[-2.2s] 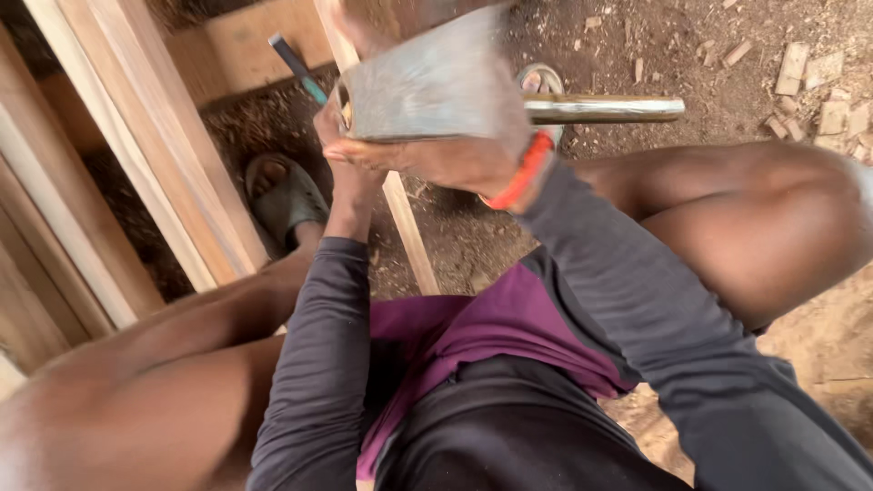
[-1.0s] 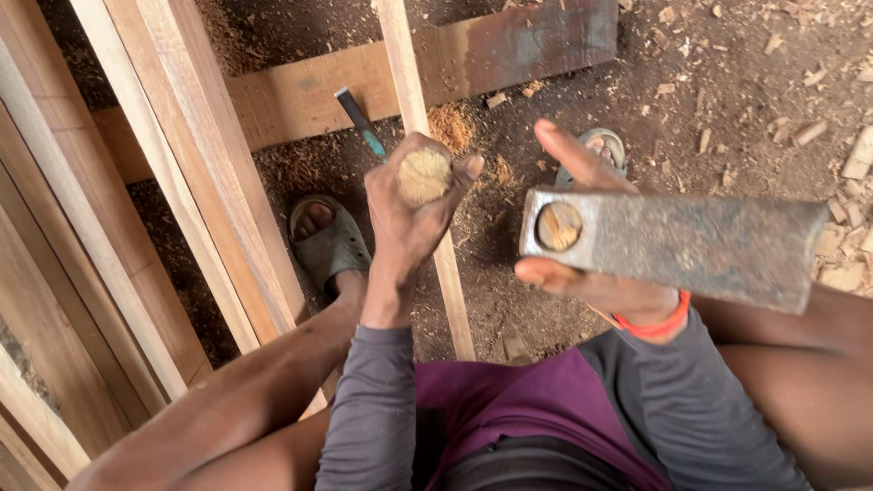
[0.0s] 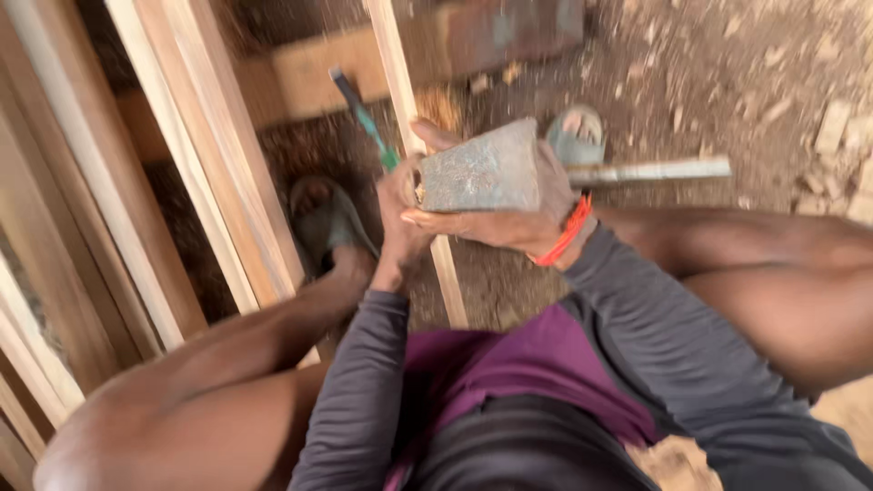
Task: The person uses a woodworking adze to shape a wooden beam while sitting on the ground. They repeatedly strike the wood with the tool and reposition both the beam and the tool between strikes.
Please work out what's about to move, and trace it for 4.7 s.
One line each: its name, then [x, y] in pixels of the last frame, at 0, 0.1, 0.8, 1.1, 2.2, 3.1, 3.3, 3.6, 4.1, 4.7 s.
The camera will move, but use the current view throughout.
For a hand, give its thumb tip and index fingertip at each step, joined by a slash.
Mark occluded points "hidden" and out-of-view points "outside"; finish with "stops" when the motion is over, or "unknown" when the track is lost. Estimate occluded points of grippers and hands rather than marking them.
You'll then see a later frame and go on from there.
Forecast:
adze with steel head: [491, 172] [504, 167] [674, 143] [654, 113] [821, 270] [448, 193] [504, 158] [464, 172] [560, 203] [461, 148]
green-handled chisel with frayed wooden top: [419, 168] [416, 166] [397, 146] [395, 115] [370, 138] [395, 134] [399, 134] [405, 133] hidden hidden
left hand: [459, 188]/[436, 166] [461, 183]/[439, 156] [453, 123]/[430, 118] [451, 92]/[424, 88] [424, 130]/[403, 135] [419, 124]/[389, 96] [409, 108]/[394, 82] [421, 132]/[408, 96] [442, 136]/[407, 87] [401, 106]/[389, 88]
right hand: [422, 223]/[423, 132] [421, 219]/[425, 133] [536, 181]/[573, 37] [555, 164]/[559, 40] [631, 297]/[660, 122] [368, 245]/[385, 181] [380, 219]/[399, 169] [408, 228]/[422, 140] [430, 234]/[433, 208] [394, 203]/[406, 140]

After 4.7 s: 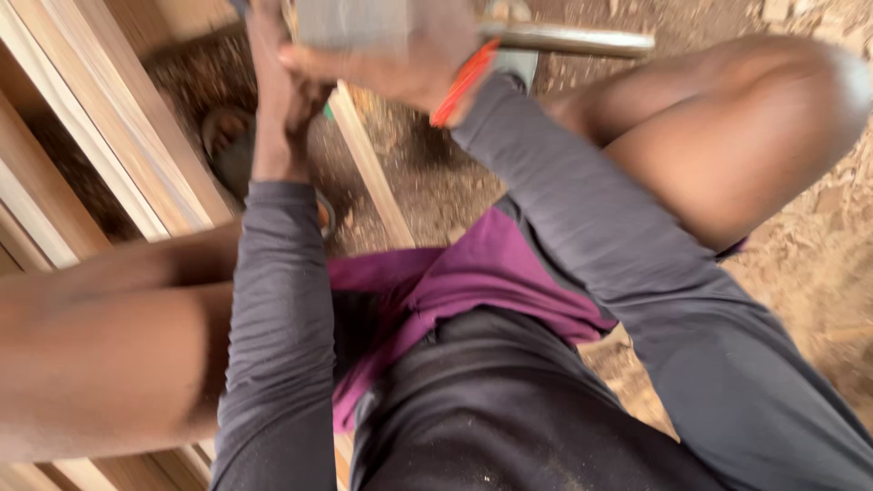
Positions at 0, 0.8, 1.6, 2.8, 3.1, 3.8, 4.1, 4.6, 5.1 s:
adze with steel head: [362, 23] [349, 30] outside [463, 1] outside [308, 43] [298, 39] [337, 29] outside
green-handled chisel with frayed wooden top: hidden hidden [316, 46] [307, 39] [294, 37] hidden hidden hidden hidden
left hand: [322, 29]/[311, 18] [319, 20]/outside [349, 37]/[336, 23] [346, 43]/[315, 14] [331, 41]/[302, 14] [329, 34]/[329, 13] [331, 39]/[330, 22] [344, 37]/[316, 6] [329, 10]/outside
right hand: [299, 83]/[307, 23] [293, 71]/outside [296, 65]/outside [339, 111]/[318, 44] [345, 109]/[315, 77] [245, 116]/[261, 38] [242, 118]/[259, 66] [253, 106]/[254, 73] [273, 77]/[266, 28]

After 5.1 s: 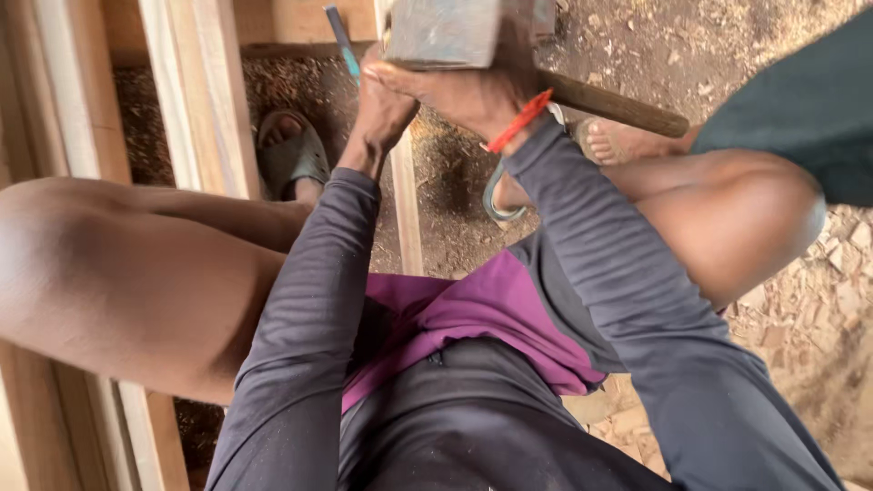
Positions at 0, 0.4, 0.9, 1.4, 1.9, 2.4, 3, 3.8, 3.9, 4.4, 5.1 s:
adze with steel head: [447, 34] [460, 58] [432, 85] [477, 81] [442, 80] [446, 55] [455, 68] [460, 66] [464, 66] [484, 63] [571, 89]
green-handled chisel with frayed wooden top: hidden hidden [392, 88] hidden hidden hidden hidden hidden hidden hidden [433, 56]
left hand: [415, 62]/[396, 50] [414, 77]/[410, 73] [422, 87]/[411, 71] [421, 74]/[404, 45] [390, 79]/[380, 42] [408, 73]/[392, 51] [413, 85]/[395, 42] [416, 80]/[405, 45] [407, 90]/[396, 56] [416, 96]/[412, 63] [465, 85]/[456, 55]
right hand: [395, 79]/[396, 47] [385, 92]/[409, 55] [392, 120]/[416, 73] [464, 46]/[397, 83] [387, 105]/[407, 62] [398, 98]/[405, 50] [401, 94]/[401, 64] [385, 89]/[400, 23] [404, 99]/[414, 55] [391, 101]/[401, 59] [507, 73]/[517, 55]

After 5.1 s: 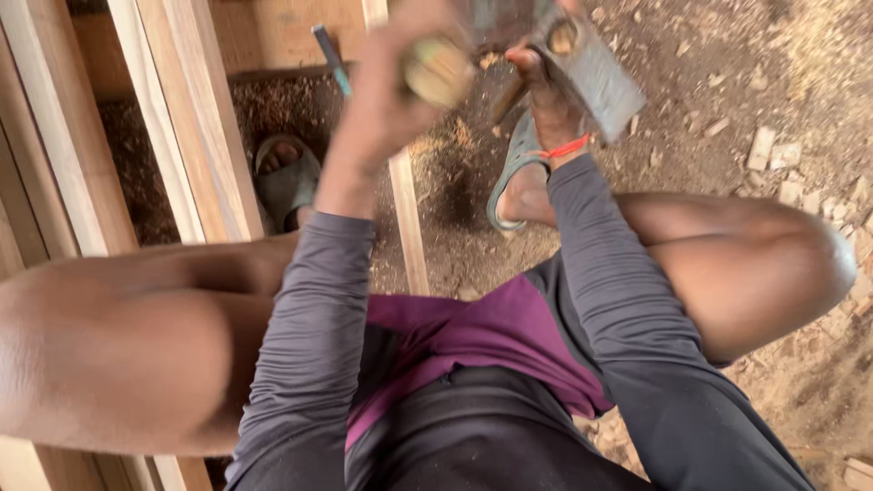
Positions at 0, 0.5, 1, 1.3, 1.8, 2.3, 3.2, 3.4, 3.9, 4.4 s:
adze with steel head: [589, 75] [623, 112] [632, 104] [628, 105] [626, 104] [612, 96] [621, 109] stops
green-handled chisel with frayed wooden top: [436, 72] [467, 97] [441, 130] stops
green-handled chisel with teal neck: [341, 78] [341, 78] [341, 78] [383, 83] [467, 38] [547, 31] [423, 107] [415, 89] [447, 47] [474, 47]
left hand: [472, 81]/[462, 49] [454, 142]/[468, 150] [353, 132]/[366, 96] [354, 144]/[378, 116] [377, 29]/[348, 6] [439, 27]/[419, 8] [464, 65]/[448, 40] [443, 59]/[435, 26] [439, 33]/outside [454, 37]/outside
right hand: [519, 59]/[530, 36] [590, 86]/[593, 46] [594, 83]/[594, 47] [586, 85]/[587, 48] [583, 76]/[586, 43] [569, 67]/[571, 33] [566, 79]/[577, 53] [552, 83]/[569, 57] [553, 76]/[567, 52] [548, 75]/[567, 48]

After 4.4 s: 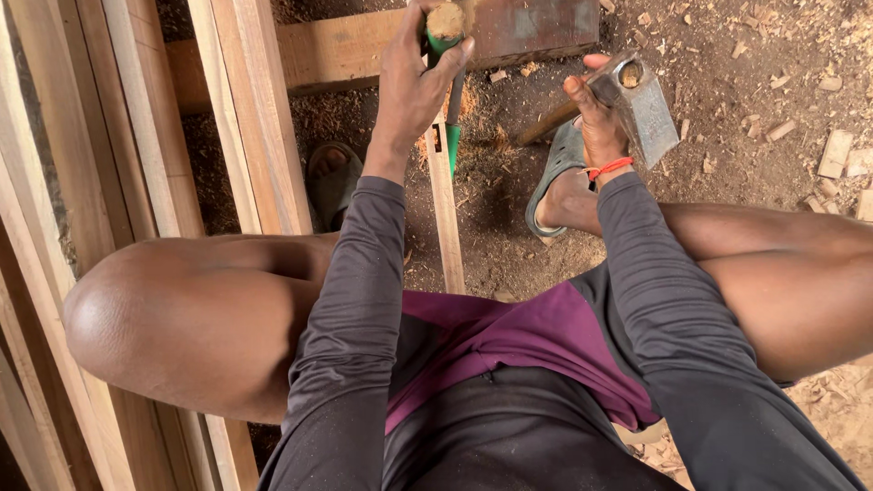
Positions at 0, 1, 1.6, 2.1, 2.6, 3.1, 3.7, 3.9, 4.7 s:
adze with steel head: [641, 106] [626, 98] [614, 87] [557, 74] [500, 81] [504, 75] [591, 67] [595, 71] [493, 95]
green-handled chisel with teal neck: [443, 31] [462, 59] [471, 63] [466, 71] hidden hidden [465, 67] [462, 68] hidden
left hand: [469, 44]/[452, 9] [510, 70]/[479, 66] [513, 80]/[488, 60] [491, 104]/[483, 56] [475, 99]/[466, 71] [438, 114]/[456, 49] [496, 92]/[473, 40] [498, 93]/[471, 48] [452, 102]/[453, 74]
right hand: [565, 76]/[585, 49] [573, 84]/[575, 38] [558, 78]/[566, 38] [465, 116]/[480, 76] [425, 128]/[454, 40] [435, 122]/[454, 69] [475, 100]/[505, 82] [479, 99]/[504, 79] [426, 138]/[450, 49]

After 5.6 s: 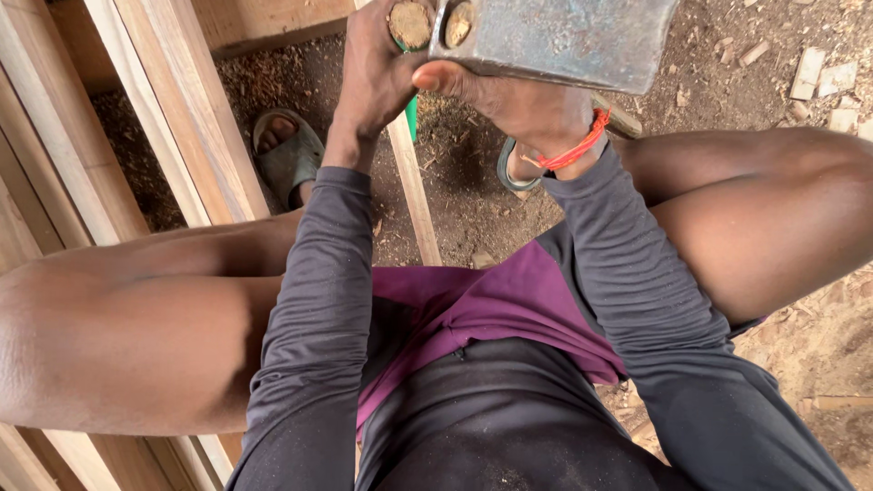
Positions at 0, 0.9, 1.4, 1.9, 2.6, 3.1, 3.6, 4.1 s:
adze with steel head: [559, 38] [556, 36] [564, 39] [468, 36] [524, 22] [479, 51] [476, 70] [527, 31]
green-handled chisel with teal neck: [411, 26] [401, 34] [396, 37] [396, 34] [394, 29] [410, 72] [404, 58] hidden
left hand: [458, 51]/[435, 4] [442, 66]/[424, 44] [448, 61]/[399, 3] [429, 76]/[413, 26] [451, 47]/[418, 17] [450, 74]/[430, 19] [433, 65]/[426, 56] [449, 60]/[436, 40]
right hand: [422, 93]/[442, 55] [402, 71]/[421, 50] [419, 80]/[444, 51] [379, 118]/[402, 19] [401, 92]/[429, 12] [413, 122]/[419, 23] [410, 131]/[428, 33] [415, 101]/[421, 11]

